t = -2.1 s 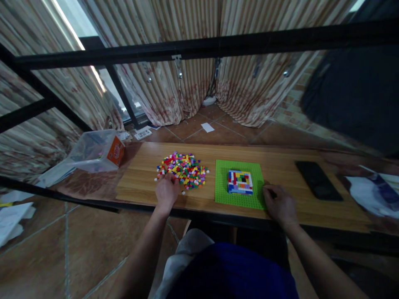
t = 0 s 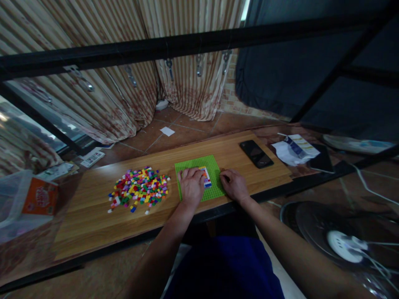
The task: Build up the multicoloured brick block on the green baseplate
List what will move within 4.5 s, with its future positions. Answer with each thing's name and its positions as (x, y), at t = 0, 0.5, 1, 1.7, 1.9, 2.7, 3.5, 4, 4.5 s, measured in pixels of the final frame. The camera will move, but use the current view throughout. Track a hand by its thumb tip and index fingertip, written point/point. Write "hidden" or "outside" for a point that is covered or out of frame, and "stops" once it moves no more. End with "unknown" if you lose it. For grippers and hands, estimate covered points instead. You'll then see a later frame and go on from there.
small purple brick: hidden hidden hidden hidden hidden hidden hidden (124, 191) (177, 189)

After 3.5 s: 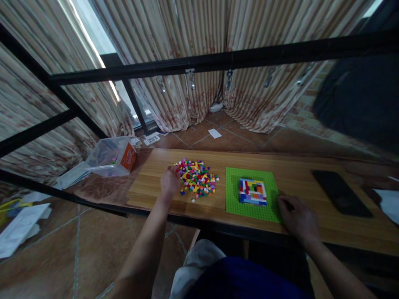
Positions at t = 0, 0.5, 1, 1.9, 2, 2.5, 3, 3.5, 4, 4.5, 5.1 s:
small purple brick: hidden (180, 173) (230, 190) (255, 186) (254, 186) hidden hidden hidden hidden hidden hidden
left hand: (178, 174)/(181, 170) (180, 176)/(182, 173) (229, 191)/(232, 188) (253, 186)/(256, 184) (253, 186)/(256, 183) (253, 182)/(253, 178) (254, 182)/(253, 180) (239, 174)/(240, 170) (186, 156)/(184, 158) (185, 155)/(185, 157) (198, 165)/(197, 165)

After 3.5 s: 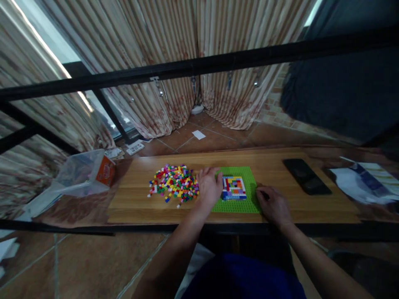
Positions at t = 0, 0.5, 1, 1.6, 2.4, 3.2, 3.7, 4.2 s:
small purple brick: hidden hidden hidden (179, 174) (174, 179) (192, 174) (229, 184) (236, 182)
left hand: (219, 175)/(219, 171) (167, 163)/(166, 165) (166, 162)/(167, 164) (178, 171)/(178, 171) (174, 178)/(175, 177) (192, 176)/(193, 176) (234, 188)/(232, 185) (235, 183)/(237, 182)

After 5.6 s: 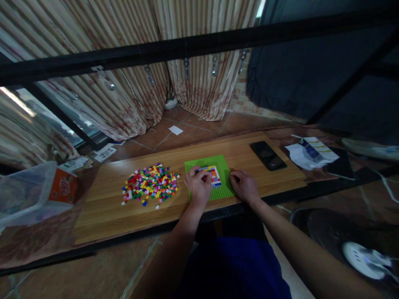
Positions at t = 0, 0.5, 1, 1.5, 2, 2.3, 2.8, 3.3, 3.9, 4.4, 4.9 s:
small purple brick: hidden hidden hidden hidden hidden hidden (158, 170) (194, 176) (201, 170) stops
left hand: (209, 176)/(210, 175) (158, 184)/(159, 179) (153, 177)/(160, 170) (149, 179)/(156, 175) (154, 179)/(159, 174) (155, 177)/(160, 175) (158, 170)/(158, 171) (197, 179)/(193, 175) (202, 173)/(199, 171) (205, 171)/(201, 174) (200, 171)/(201, 172)

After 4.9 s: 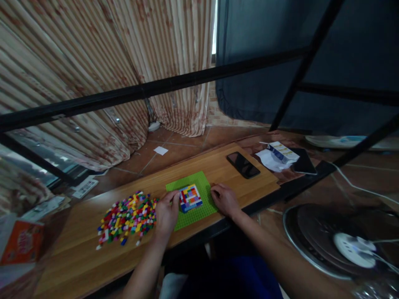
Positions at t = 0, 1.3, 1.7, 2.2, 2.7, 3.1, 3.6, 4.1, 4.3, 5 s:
left hand: (178, 195)/(181, 195) (183, 193)/(185, 194) (184, 197)/(186, 195) (186, 197)/(188, 197) (183, 197)/(187, 198) (186, 195)/(189, 196) (184, 194)/(186, 193) (184, 191)/(183, 187) (185, 191)/(185, 187) (155, 207)/(155, 199)

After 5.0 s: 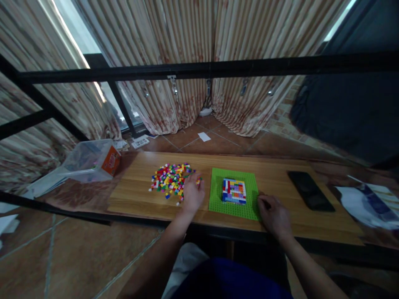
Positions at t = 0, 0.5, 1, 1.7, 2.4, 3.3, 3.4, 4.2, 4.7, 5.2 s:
small yellow brick: hidden hidden (184, 168) (174, 174) (177, 172) hidden hidden hidden hidden hidden
left hand: (201, 180)/(203, 174) (179, 169)/(182, 163) (185, 171)/(188, 164) (178, 173)/(175, 173) (181, 173)/(179, 170) (180, 173)/(181, 171) (180, 178)/(182, 170) (181, 177)/(183, 170) stops

